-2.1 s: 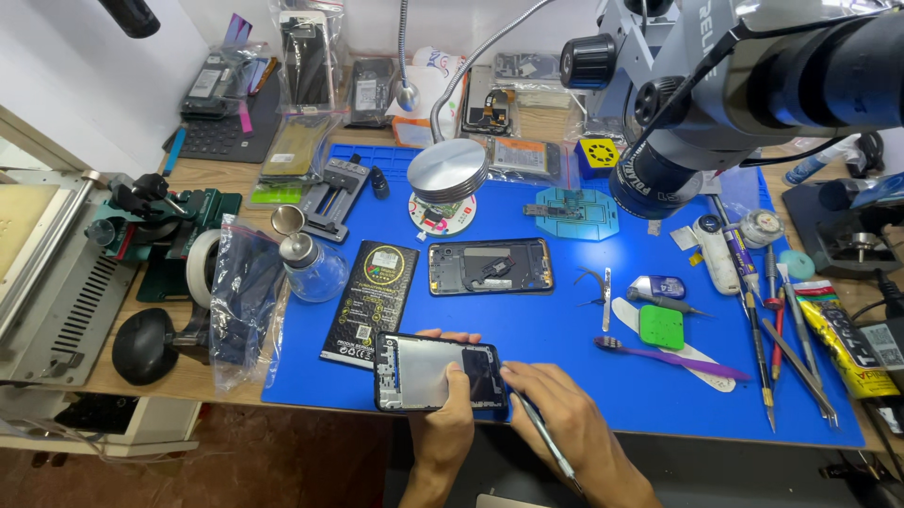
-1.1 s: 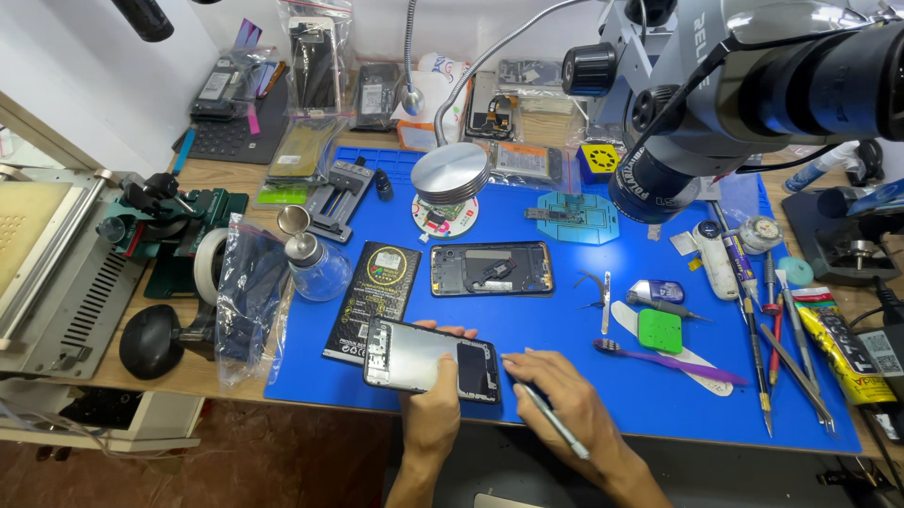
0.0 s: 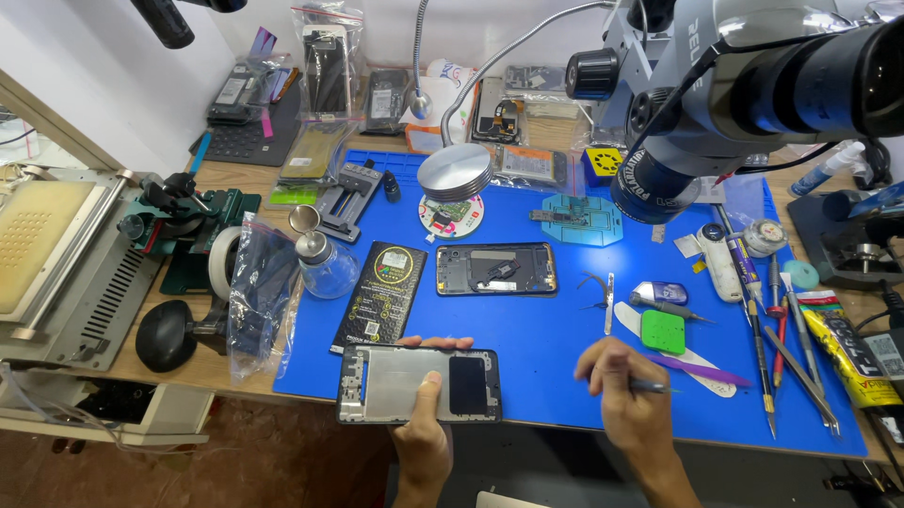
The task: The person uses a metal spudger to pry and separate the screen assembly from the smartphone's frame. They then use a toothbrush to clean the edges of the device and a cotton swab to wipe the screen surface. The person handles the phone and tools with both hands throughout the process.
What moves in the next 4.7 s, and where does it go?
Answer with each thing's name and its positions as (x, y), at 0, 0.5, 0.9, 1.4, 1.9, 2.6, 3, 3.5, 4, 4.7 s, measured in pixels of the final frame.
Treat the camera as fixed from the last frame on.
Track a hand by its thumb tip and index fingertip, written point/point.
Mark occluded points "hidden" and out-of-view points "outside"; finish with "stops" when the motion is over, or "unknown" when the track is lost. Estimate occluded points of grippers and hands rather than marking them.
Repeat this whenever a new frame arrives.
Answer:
metal spudger: (643, 385) (578, 423) (559, 458) (540, 466) (538, 463) (537, 456) (533, 455) (541, 454) (576, 414) (574, 410)
left hand: (435, 374)/(421, 345) (441, 356)/(427, 332) (446, 361)/(430, 337) stops
right hand: (615, 350)/(598, 396) (532, 401)/(523, 377) (517, 425)/(513, 403) (509, 435)/(511, 417) (507, 436)/(510, 421) (503, 419)/(507, 401) (500, 415)/(505, 400) (506, 415)/(507, 396) (515, 391)/(516, 390) (517, 396)/(519, 394)

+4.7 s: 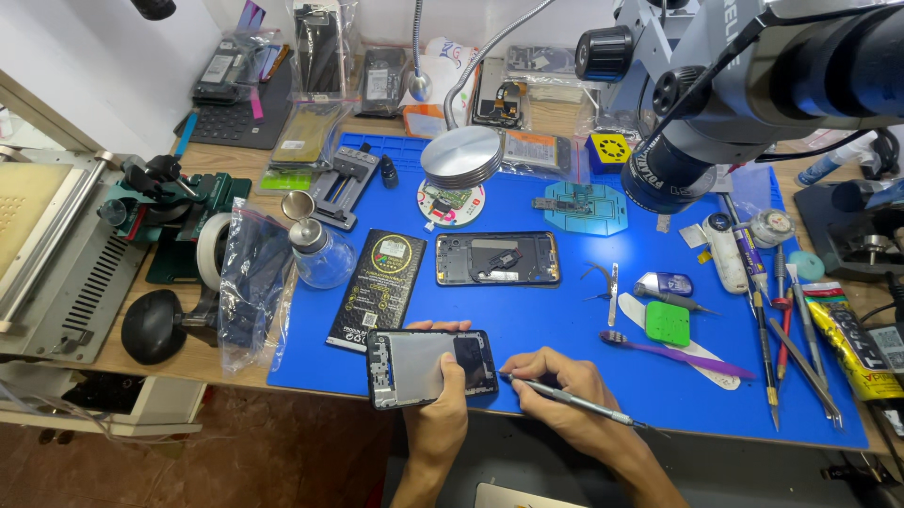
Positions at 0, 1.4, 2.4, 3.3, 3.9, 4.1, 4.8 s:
smartphone frame with silver plate: (431, 367) (430, 374) (437, 360) (429, 364) (435, 371) (436, 369) (449, 373)
metal spudger: (576, 402) (650, 385) hidden hidden hidden hidden hidden
purple toothbrush: (678, 356) (678, 356) (556, 448) (532, 502) (587, 393) (563, 419) (604, 385)
left hand: (447, 354)/(431, 328) (445, 362)/(432, 331) (403, 341)/(455, 296) (390, 344)/(445, 305) (402, 342)/(453, 312) (403, 341)/(455, 316) (441, 349)/(465, 326)
right hand: (518, 388)/(521, 386) (599, 400)/(641, 442) (548, 446)/(540, 442) (522, 486)/(519, 498) (574, 398)/(567, 395) (554, 418)/(547, 409) (590, 388)/(578, 376)

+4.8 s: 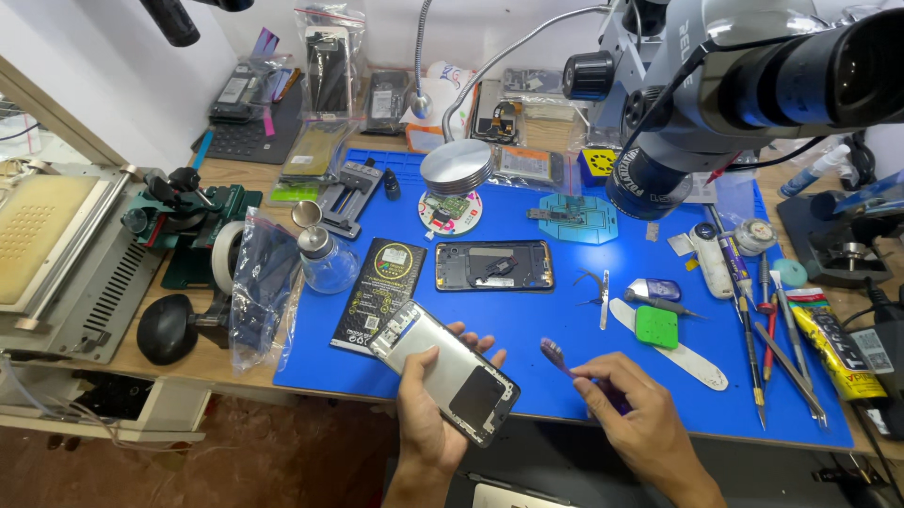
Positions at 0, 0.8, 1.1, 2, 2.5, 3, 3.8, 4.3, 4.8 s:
smartphone frame with silver plate: (444, 373) (501, 412) (428, 355) (458, 333) (464, 332) (460, 325) (468, 339) (470, 340) (462, 336)
purple toothbrush: (590, 381) (570, 368) (560, 436) hidden hidden hidden hidden hidden hidden
cotton swab: hidden hidden hidden hidden hidden hidden (310, 211) (313, 209) (336, 229)
left hand: (436, 349)/(459, 328) (492, 368)/(530, 373) (410, 324)/(449, 315) (442, 311)/(476, 300) (449, 318)/(480, 313) (440, 299)/(476, 296) (454, 311)/(466, 299) (455, 311)/(464, 293) (450, 301)/(460, 282)
right hand: (578, 387)/(568, 376) (556, 375)/(555, 369) (556, 434)/(557, 434) (538, 158)/(542, 145) (567, 134)/(568, 139) (513, 202)/(503, 189) (327, 214)/(327, 219) (333, 212)/(329, 218) (357, 226)/(351, 229)

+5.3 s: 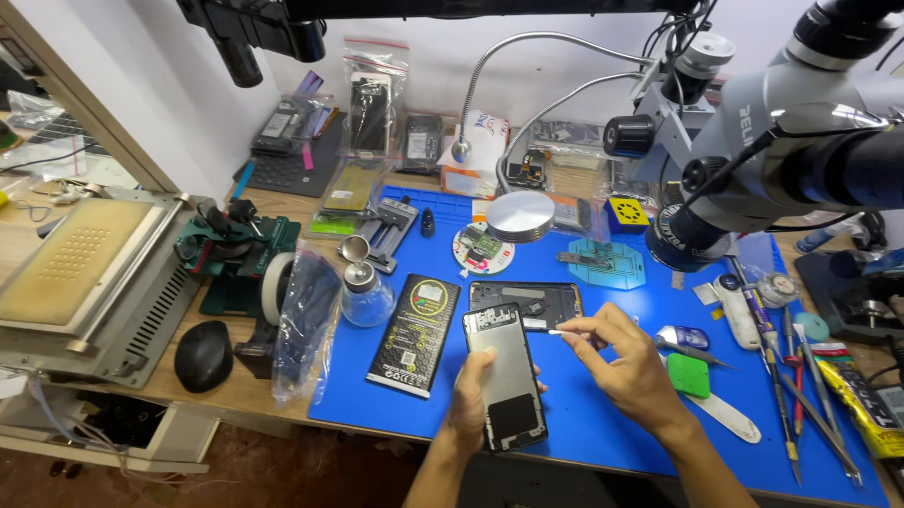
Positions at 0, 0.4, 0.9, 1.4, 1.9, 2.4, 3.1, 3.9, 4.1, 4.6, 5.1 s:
smartphone frame with silver plate: (504, 377) (512, 382) (515, 383) (515, 383) (518, 382) stops
cotton swab: (568, 333) (555, 319) (550, 323) (550, 348) (551, 326) (554, 328) (554, 403) (554, 372) (555, 377) (555, 372) (558, 398)
left hand: (493, 348)/(527, 350) (513, 362)/(536, 359) (517, 362)/(538, 360) (519, 362)/(537, 364) (523, 362)/(543, 372) (524, 364)/(543, 369) (523, 361)/(539, 376) (529, 366)/(539, 373) (527, 364)/(539, 378) (527, 363)/(537, 376) (527, 363)/(524, 378)
right hand: (567, 339)/(559, 331) (552, 323)/(546, 315) (544, 322)/(545, 314) (548, 347)/(552, 345) (549, 321)/(554, 318) (549, 320)/(554, 319) (557, 400)/(557, 395) (558, 376)/(551, 367) (559, 388)/(559, 375) (557, 378)/(558, 369) (565, 407)/(557, 395)

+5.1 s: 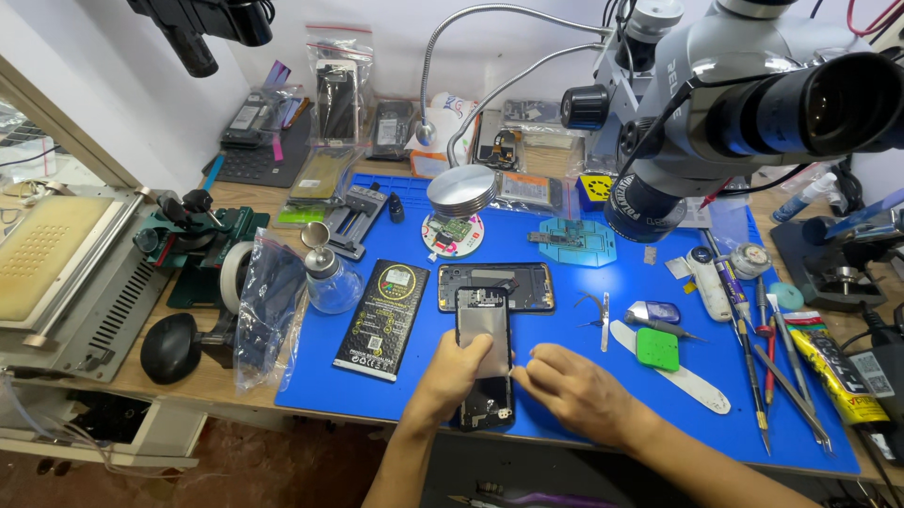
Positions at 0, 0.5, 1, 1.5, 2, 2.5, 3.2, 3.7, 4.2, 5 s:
cotton swab: (518, 373) (537, 404) (536, 343) (524, 290) (515, 294) (516, 302) (517, 324) (524, 418) (522, 420) (519, 427)
left hand: (489, 340)/(485, 355) (483, 336)/(500, 334) (487, 336)/(503, 336) (489, 334)/(508, 343) (489, 342)/(511, 355) (491, 343)/(498, 354) (491, 341)/(487, 350) (487, 342)/(505, 353) stops
right hand: (526, 381)/(518, 370) (534, 403)/(523, 405) (528, 349)/(525, 341) (509, 293)/(509, 288) (511, 300)/(512, 295) (514, 304)/(518, 302) (517, 328)/(523, 325) (522, 420)/(529, 419) (516, 425)/(522, 424) (511, 429)/(516, 431)

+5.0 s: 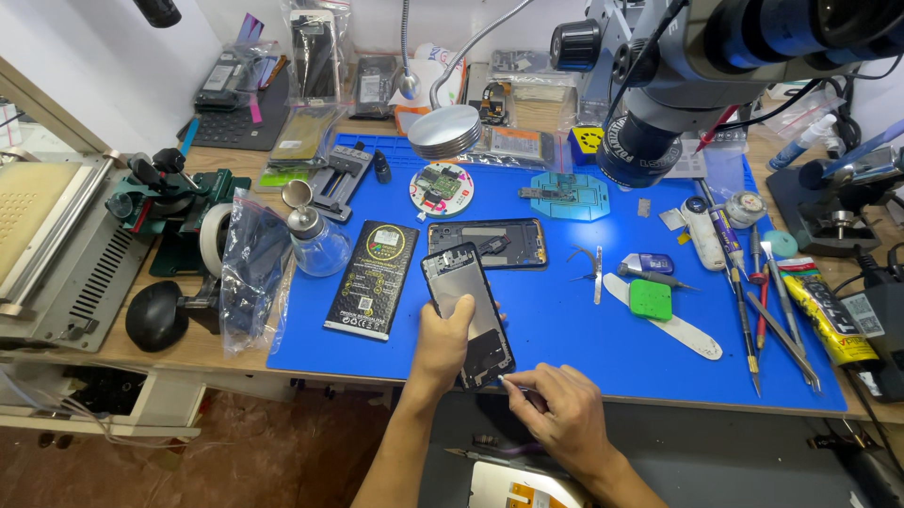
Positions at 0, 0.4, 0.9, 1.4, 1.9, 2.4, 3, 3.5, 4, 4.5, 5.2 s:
smartphone frame with silver plate: (468, 315) (465, 316) (451, 317) (452, 320) (439, 317) (458, 344) (474, 361) (463, 348) (469, 350) stops
cotton swab: (514, 381) (517, 375) (503, 380) (486, 395) (531, 363) (522, 318) (517, 301) (546, 328) (528, 345) (524, 350) (531, 338)
left hand: (472, 298)/(497, 305) (469, 298)/(495, 302) (448, 295)/(479, 301) (450, 290)/(480, 302) (409, 293)/(449, 280) (434, 343)/(485, 317) (461, 364)/(454, 336) (452, 357)/(442, 332) (461, 365)/(453, 339) (460, 366)/(454, 340) (468, 372)/(461, 343)
right hand: (506, 384)/(511, 384) (511, 379)/(518, 380) (496, 384)/(498, 379) (481, 399)/(486, 395) (531, 381)/(527, 363) (487, 418)/(512, 319) (527, 364)/(509, 308) (553, 345)/(544, 323) (527, 353)/(529, 350) (525, 360)/(521, 350) (528, 344)/(529, 337)

